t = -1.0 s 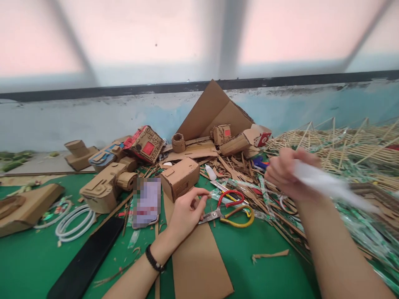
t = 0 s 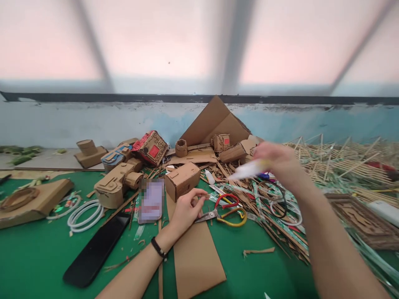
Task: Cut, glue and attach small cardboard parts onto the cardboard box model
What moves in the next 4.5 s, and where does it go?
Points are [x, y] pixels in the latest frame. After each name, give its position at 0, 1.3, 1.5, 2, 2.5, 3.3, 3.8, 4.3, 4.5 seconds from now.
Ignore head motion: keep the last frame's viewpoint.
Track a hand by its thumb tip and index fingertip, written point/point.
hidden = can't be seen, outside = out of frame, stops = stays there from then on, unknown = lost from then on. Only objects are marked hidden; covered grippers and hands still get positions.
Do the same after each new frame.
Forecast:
small white glue bottle: [251, 169] [245, 178] [239, 175] [228, 171] [228, 184] [226, 187] stops
small flat cardboard piece: [206, 195] [201, 195] [200, 193] [204, 194] [209, 198] [211, 203] stops
left hand: [206, 200]/[208, 198] [201, 195]/[200, 194] [200, 193]/[199, 192] [203, 193]/[201, 192] [213, 201]/[207, 199] [216, 204]/[209, 201] stops
right hand: [297, 164]/[279, 155] [251, 161]/[247, 152] [248, 160]/[241, 167] [233, 171]/[232, 169] [232, 174]/[231, 186] [227, 178]/[230, 189] stops

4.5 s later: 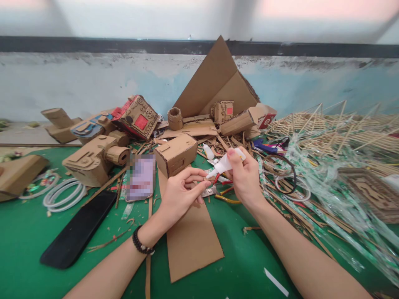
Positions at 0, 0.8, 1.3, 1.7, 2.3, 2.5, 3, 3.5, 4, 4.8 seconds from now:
small white glue bottle: [226, 163] [239, 151] [228, 147] [220, 147] [225, 145] [227, 142] [211, 146] [209, 144] [200, 141] [200, 141]
small flat cardboard piece: [209, 180] [202, 171] [197, 167] [198, 168] [199, 170] [200, 170] [201, 174] [203, 174] [202, 172] [201, 169]
left hand: [213, 181]/[206, 178] [205, 174]/[198, 171] [200, 170]/[192, 166] [201, 171]/[194, 167] [201, 173]/[196, 169] [201, 174]/[197, 171] [203, 175]/[199, 173] [205, 176]/[200, 175] [205, 175]/[200, 173] [203, 172]/[197, 169]
right hand: [230, 149]/[233, 164] [238, 144]/[240, 151] [230, 144]/[224, 149] [223, 151]/[222, 143] [224, 150]/[226, 142] [228, 148]/[230, 139] [216, 149]/[209, 144] [217, 147]/[213, 140] [224, 140]/[219, 134] [211, 177]/[201, 166]

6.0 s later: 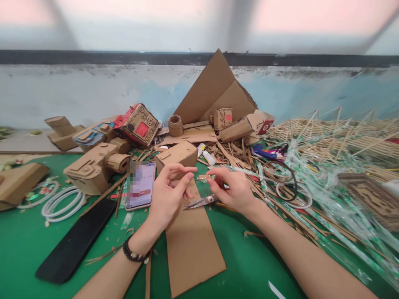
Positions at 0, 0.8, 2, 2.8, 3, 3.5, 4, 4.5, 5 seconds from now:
small flat cardboard piece: [204, 177] [206, 174] [213, 165] [212, 165] [213, 165] [211, 167] [209, 170] [201, 176] [201, 177]
left hand: [196, 173]/[188, 173] [200, 176]/[195, 166] [212, 194]/[212, 168] [210, 193]/[211, 167] [210, 191]/[211, 168] [209, 189]/[210, 167] [207, 188]/[209, 169] [203, 183]/[197, 175] [203, 182]/[199, 178]
right hand: [210, 180]/[208, 177] [212, 177]/[210, 173] [217, 169]/[218, 168] [216, 170]/[217, 169] [216, 170]/[216, 169] [215, 172]/[215, 170] [213, 174]/[212, 172] [208, 180]/[205, 175] [205, 182]/[203, 178]

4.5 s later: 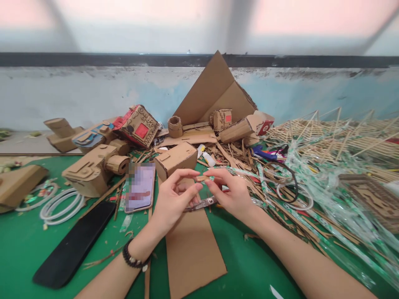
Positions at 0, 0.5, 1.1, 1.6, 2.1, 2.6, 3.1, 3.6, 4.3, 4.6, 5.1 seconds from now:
small flat cardboard piece: [201, 178] [200, 178] [200, 178] [197, 180] [199, 179] [199, 180] [198, 181] [199, 178] [196, 176] [194, 174] [193, 174]
left hand: [203, 185]/[197, 176] [203, 184]/[199, 180] [202, 180]/[197, 179] [202, 181]/[198, 180] [202, 181]/[198, 179] [203, 182]/[199, 180] [202, 182]/[199, 180] [202, 181]/[198, 180] [201, 178]/[195, 177] stops
right hand: [208, 182]/[204, 177] [205, 184]/[203, 179] [205, 185]/[202, 172] [214, 199]/[194, 178] [215, 196]/[197, 174] [216, 194]/[196, 175] [217, 194]/[197, 178] [222, 191]/[202, 177] [224, 190]/[203, 176] [223, 190]/[202, 174] [219, 194]/[199, 176]

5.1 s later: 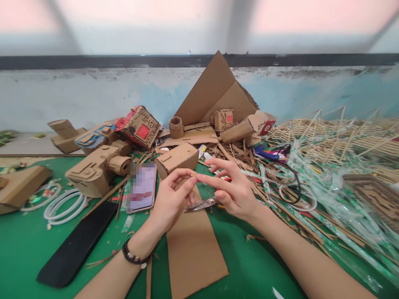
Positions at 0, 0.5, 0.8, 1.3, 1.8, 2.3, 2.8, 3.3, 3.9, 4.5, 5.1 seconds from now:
small flat cardboard piece: [195, 174] [197, 176] [193, 172] [192, 172] [190, 171] [187, 169] [182, 167] [201, 188] [204, 191] [203, 190] [193, 158]
plain cardboard box model: [178, 159] [178, 159] [178, 159] [178, 159] [178, 159] [178, 159] [178, 159] [178, 159] [178, 159] [178, 159] [161, 166]
left hand: [200, 178]/[195, 176] [201, 178]/[196, 177] [196, 175]/[192, 174] [193, 175]/[194, 173] [193, 175]/[193, 174] [190, 173]/[189, 171] [185, 170]/[184, 172] [202, 190]/[202, 198] [202, 193]/[207, 192] [201, 190]/[201, 197] [148, 159]/[150, 166]
right hand: [221, 195]/[200, 176] [223, 192]/[202, 173] [220, 194]/[200, 172] [210, 199]/[198, 165] [203, 207]/[194, 168] [201, 205]/[192, 168] [208, 181]/[202, 160] [210, 202]/[204, 154] [208, 205]/[203, 154] [206, 200]/[202, 156] [195, 164]/[198, 135]

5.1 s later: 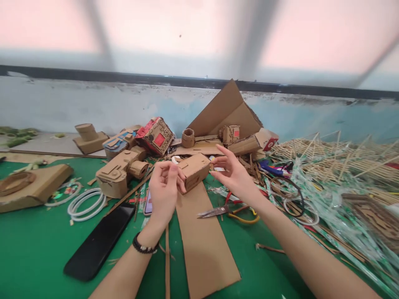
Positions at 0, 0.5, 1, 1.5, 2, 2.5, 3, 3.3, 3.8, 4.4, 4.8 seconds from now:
small flat cardboard piece: [211, 167] [184, 170] [183, 170] [181, 167] [182, 167] [182, 167] [182, 167] [182, 166] [183, 164] [185, 165] [189, 165]
plain cardboard box model: [192, 171] [177, 177] [177, 177] [177, 176] [179, 177] [179, 176] [179, 176] [180, 174] [184, 173] [190, 169] [193, 171]
left hand: [180, 165]/[177, 171] [161, 157]/[161, 165] [164, 159]/[165, 164] [164, 159]/[165, 164] [165, 159]/[165, 164] [166, 159]/[166, 164] [166, 159]/[166, 164] [166, 159]/[165, 164] [169, 164]/[173, 162] [188, 177]/[181, 156] [173, 171]/[167, 154]
right hand: [213, 172]/[215, 147] [192, 173]/[184, 147] [189, 172]/[184, 147] [187, 172]/[182, 147] [186, 174]/[185, 148] [186, 172]/[184, 148] [185, 174]/[183, 150] [182, 181]/[180, 153] [186, 178]/[185, 151] [195, 172]/[196, 147] [194, 178]/[193, 156]

